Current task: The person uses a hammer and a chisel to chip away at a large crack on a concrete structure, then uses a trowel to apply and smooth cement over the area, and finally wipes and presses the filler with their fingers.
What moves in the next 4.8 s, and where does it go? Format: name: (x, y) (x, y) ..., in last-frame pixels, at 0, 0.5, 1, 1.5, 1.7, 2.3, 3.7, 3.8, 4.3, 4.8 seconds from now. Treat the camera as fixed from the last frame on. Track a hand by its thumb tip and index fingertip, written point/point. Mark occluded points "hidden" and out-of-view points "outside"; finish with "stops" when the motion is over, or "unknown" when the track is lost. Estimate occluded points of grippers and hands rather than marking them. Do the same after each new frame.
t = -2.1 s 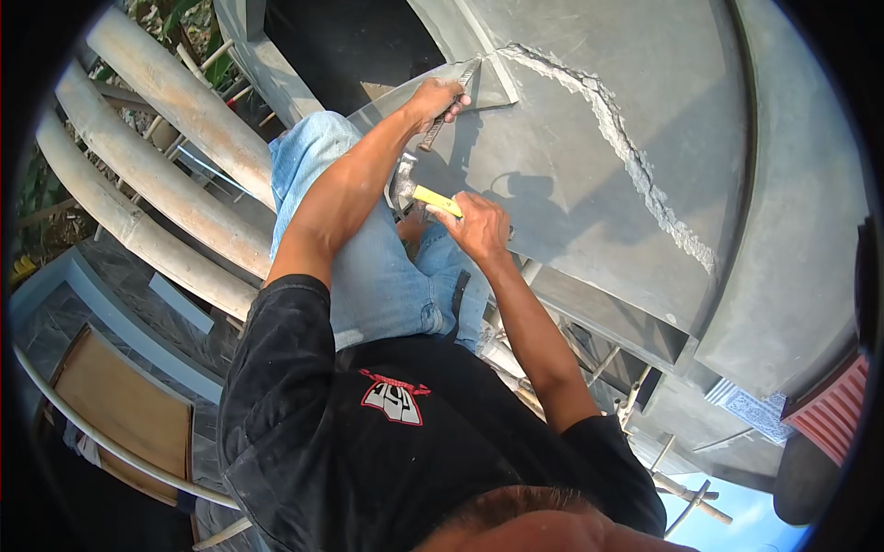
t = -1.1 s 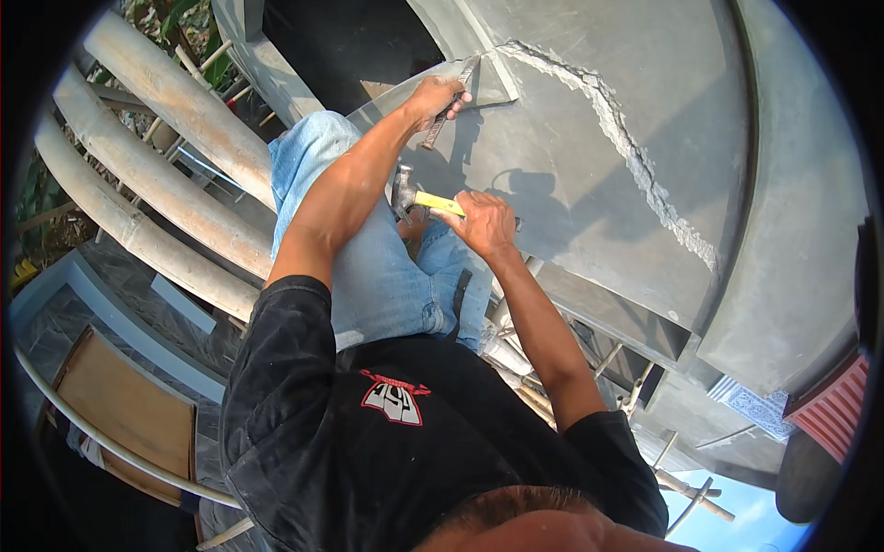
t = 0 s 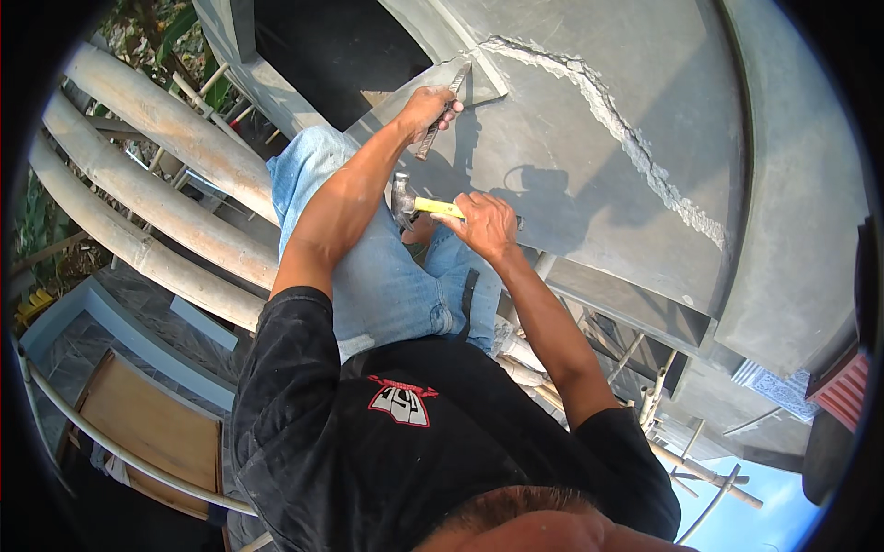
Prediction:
yellow-handled claw hammer: (430, 206) (433, 210) (434, 204) (437, 198) (433, 198) (425, 210) (444, 237) (446, 242) (452, 247) (456, 250)
steel chisel: (443, 113) (441, 114) (442, 113) (442, 112) (439, 112) (439, 112) (437, 100) (421, 123) (422, 106) (435, 97)
left hand: (455, 97)/(459, 105) (454, 96)/(458, 105) (454, 97)/(459, 105) (456, 95)/(459, 105) (455, 96)/(458, 105) (455, 94)/(458, 103) (450, 93)/(446, 95) (437, 112)/(434, 120) (436, 93)/(439, 98) (446, 86)/(449, 91)
right hand: (441, 215)/(467, 208) (446, 221)/(467, 214) (443, 226)/(462, 215) (444, 214)/(468, 210) (443, 214)/(467, 210) (437, 219)/(460, 211) (444, 251)/(467, 258) (447, 255)/(468, 264) (452, 261)/(468, 270) (454, 264)/(467, 273)

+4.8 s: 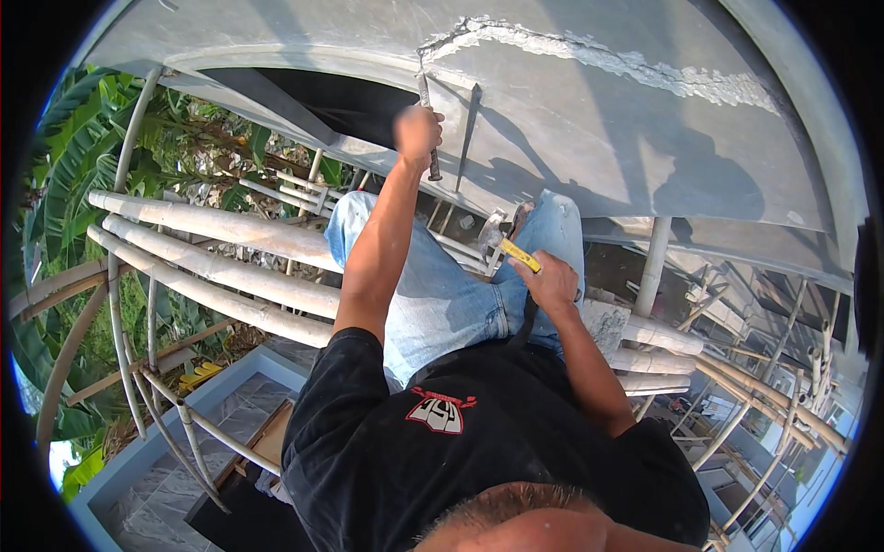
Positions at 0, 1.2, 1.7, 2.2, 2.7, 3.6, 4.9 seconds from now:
yellow-handled claw hammer: (514, 251) (510, 254) (513, 254) (538, 228) (575, 178) (557, 111) (546, 146)
steel chisel: (428, 126) (421, 132) (421, 107) (472, 116) (495, 85) (500, 72) (463, 117)
left hand: (429, 111)/(438, 113) (426, 111)/(435, 119) (423, 92)/(432, 98) (462, 98)/(468, 96) (477, 73)/(480, 69) (480, 64)/(482, 59) (453, 97)/(459, 98)
right hand: (513, 265)/(536, 270) (511, 266)/(536, 272) (513, 266)/(539, 272) (529, 240)/(546, 257) (562, 193)/(552, 208) (544, 123)/(536, 151) (534, 161)/(539, 185)

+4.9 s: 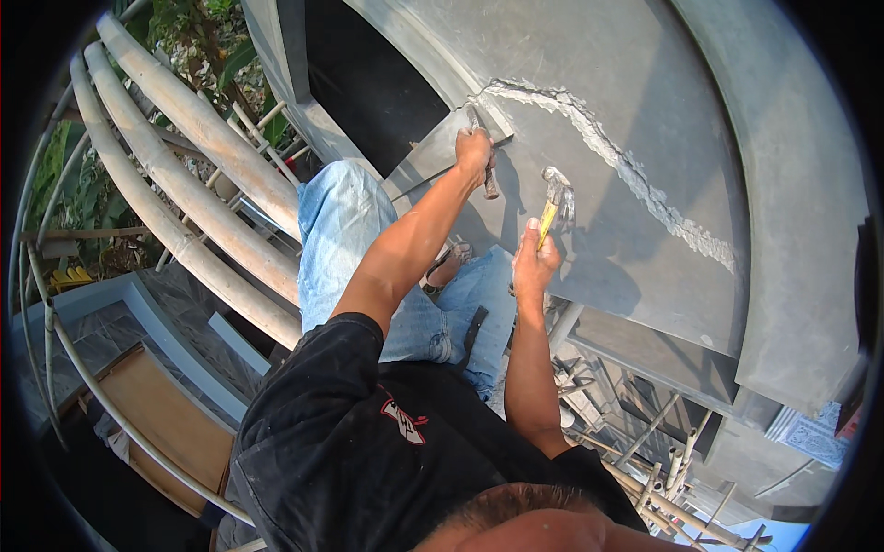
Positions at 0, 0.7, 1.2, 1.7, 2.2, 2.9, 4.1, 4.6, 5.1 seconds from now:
yellow-handled claw hammer: (548, 215) (478, 136) (473, 138) (469, 138) (477, 135) (478, 137) (473, 138) stops
steel chisel: (482, 152) (387, 162) stops
left hand: (485, 131)/(489, 134) (385, 142)/(387, 142) stops
right hand: (534, 222)/(524, 242) (484, 152)/(499, 154) stops

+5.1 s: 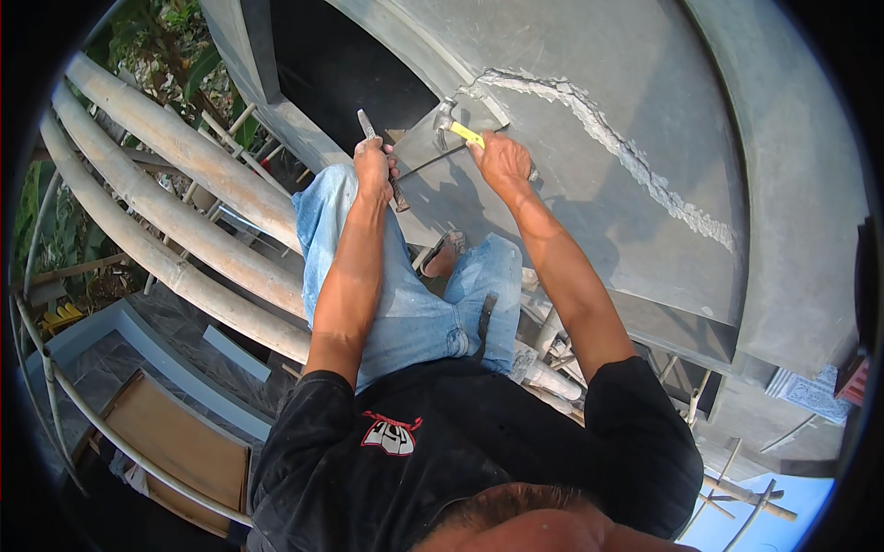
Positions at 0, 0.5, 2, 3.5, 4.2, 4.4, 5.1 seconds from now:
yellow-handled claw hammer: (463, 132) (471, 127) (477, 143) (548, 304) stops
steel chisel: (381, 160) (381, 161) (387, 156) (528, 271) (522, 270) stops
left hand: (380, 139)/(383, 141) (379, 139)/(383, 142) (387, 136)/(389, 140) (456, 84)/(438, 86) (451, 89)/(432, 85) (452, 90)/(431, 87) (407, 158)/(379, 147)
right hand: (475, 143)/(490, 144) (480, 141)/(495, 141) (483, 160)/(497, 167) (529, 303)/(523, 296) stops

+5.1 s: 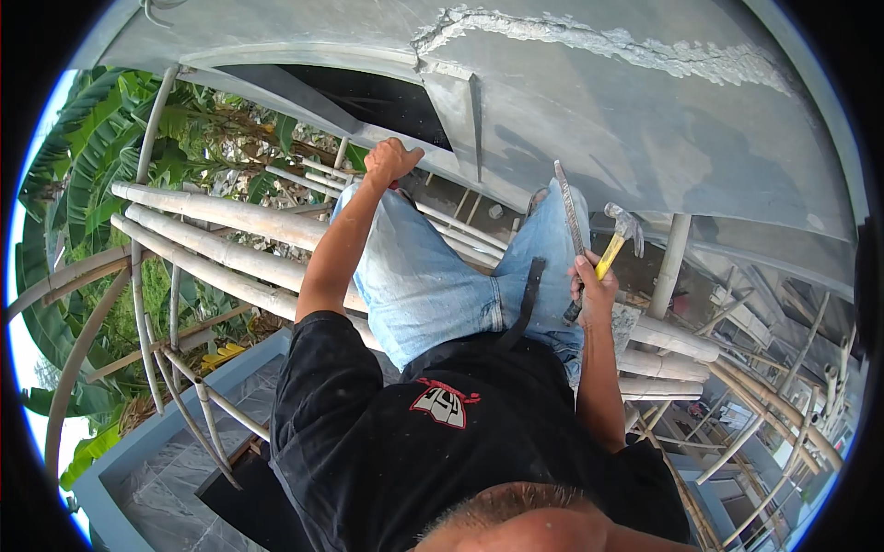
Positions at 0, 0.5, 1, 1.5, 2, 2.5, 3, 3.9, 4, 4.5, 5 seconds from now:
yellow-handled claw hammer: (610, 253) (614, 257) (605, 246) (600, 236) (595, 234) (561, 191) (505, 165) (516, 186) (513, 188) (486, 195) (466, 192)
steel chisel: (572, 225) (576, 223) (560, 217) (549, 210) (542, 208) (511, 176) (474, 160) (452, 116) stops
left hand: (421, 150)/(399, 150) (391, 100)/(385, 106) (434, 96)/(414, 80) (459, 92)/(432, 79) (468, 87)/(449, 65) (470, 140)/(487, 145) (462, 137)/(478, 138) (446, 96)/(455, 106) stops
right hand: (579, 258)/(578, 250) (584, 260)/(584, 251) (573, 258)/(577, 248) (566, 253)/(572, 242) (561, 253)/(568, 241) (527, 213)/(536, 201) (484, 183)/(493, 180) (499, 197)/(517, 203) (499, 199)/(516, 205) (478, 208)/(511, 205) (465, 205)/(496, 193)

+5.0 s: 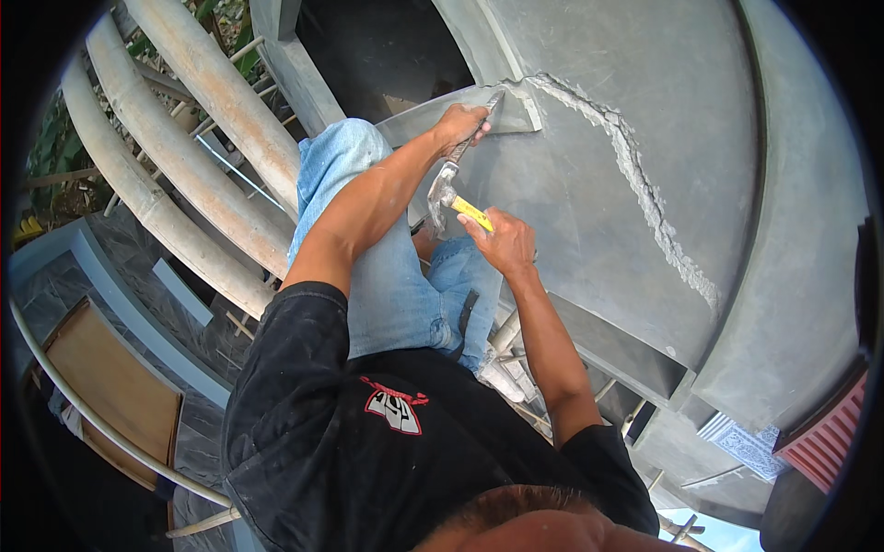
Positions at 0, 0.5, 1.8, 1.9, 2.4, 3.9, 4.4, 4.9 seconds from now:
yellow-handled claw hammer: (467, 210) (462, 213) (452, 207) (450, 208) (451, 221) (461, 209) (458, 212) (450, 217)

